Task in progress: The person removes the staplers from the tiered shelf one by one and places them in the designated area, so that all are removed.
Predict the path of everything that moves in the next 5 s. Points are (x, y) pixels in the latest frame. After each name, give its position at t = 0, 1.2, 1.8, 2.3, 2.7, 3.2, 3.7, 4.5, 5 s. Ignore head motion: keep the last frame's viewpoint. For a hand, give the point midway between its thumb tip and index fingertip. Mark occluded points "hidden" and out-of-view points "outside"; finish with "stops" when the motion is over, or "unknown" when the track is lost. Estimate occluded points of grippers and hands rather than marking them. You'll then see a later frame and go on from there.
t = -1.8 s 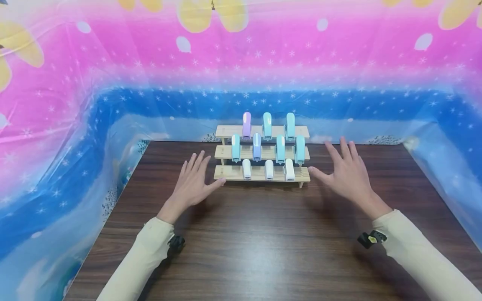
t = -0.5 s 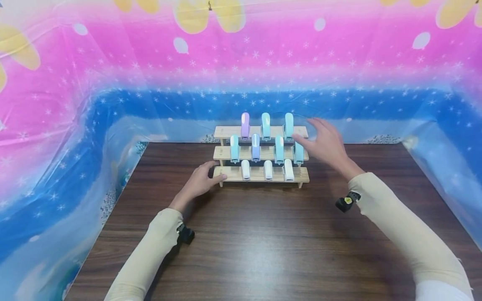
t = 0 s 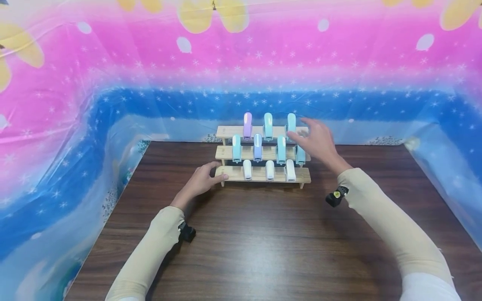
mint green stapler: (291, 125) (291, 124) (291, 125) (292, 122) (295, 118) (308, 117) (321, 121) (325, 141) (322, 152)
right hand: (286, 126) (282, 131) (281, 131) (282, 128) (287, 123) (297, 122) (311, 126) (316, 144) (314, 153)

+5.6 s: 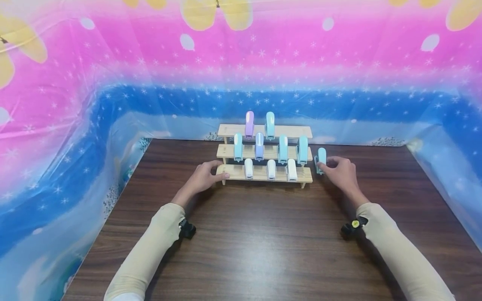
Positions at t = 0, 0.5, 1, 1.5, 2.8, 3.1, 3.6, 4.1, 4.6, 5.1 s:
right hand: (314, 160) (314, 164) (314, 165) (317, 157) (294, 128) (284, 125) (269, 124) (263, 127) stops

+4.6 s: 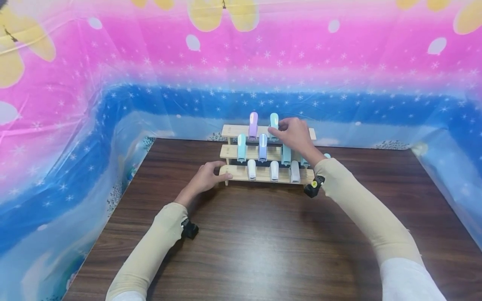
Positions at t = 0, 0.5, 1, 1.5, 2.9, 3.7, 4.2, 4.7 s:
mint green stapler: (274, 125) (274, 124) (275, 121) (284, 116) (320, 120) (336, 135) (342, 145) (342, 154)
right hand: (266, 129) (267, 129) (268, 126) (276, 120) (311, 124) (326, 137) (332, 146) (334, 154)

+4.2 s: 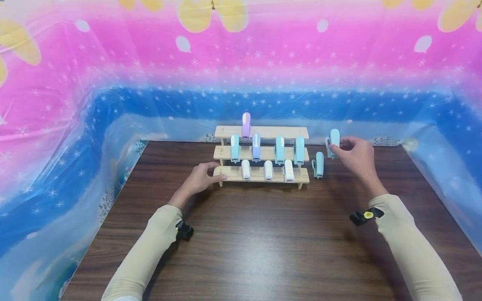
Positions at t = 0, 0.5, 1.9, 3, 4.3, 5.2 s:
mint green stapler: (334, 143) (333, 152) (329, 165) (325, 165) stops
right hand: (325, 144) (327, 153) (322, 164) (322, 148) (282, 126) (252, 124)

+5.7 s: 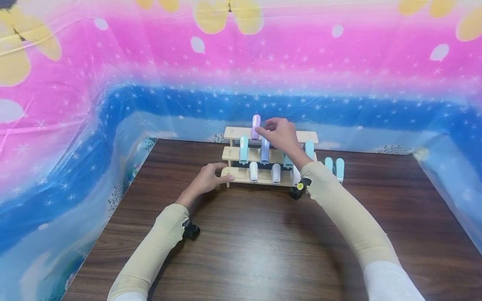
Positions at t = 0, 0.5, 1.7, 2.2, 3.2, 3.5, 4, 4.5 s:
lilac purple stapler: (256, 126) (256, 127) (257, 125) (262, 120) (285, 115) (294, 115) (312, 117) (330, 124)
right hand: (254, 128) (249, 130) (251, 128) (256, 124) (277, 119) (285, 118) (303, 119) (320, 126)

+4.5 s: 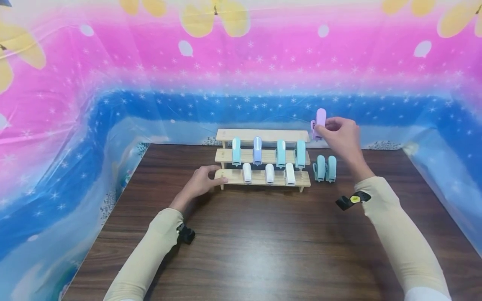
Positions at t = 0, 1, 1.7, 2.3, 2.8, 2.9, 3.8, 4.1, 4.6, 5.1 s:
lilac purple stapler: (320, 123) (352, 142) (348, 158) (344, 167) (344, 169) stops
right hand: (310, 125) (342, 143) (340, 158) (337, 166) (336, 168) (336, 168) (336, 156) (332, 151) (316, 151) (302, 152)

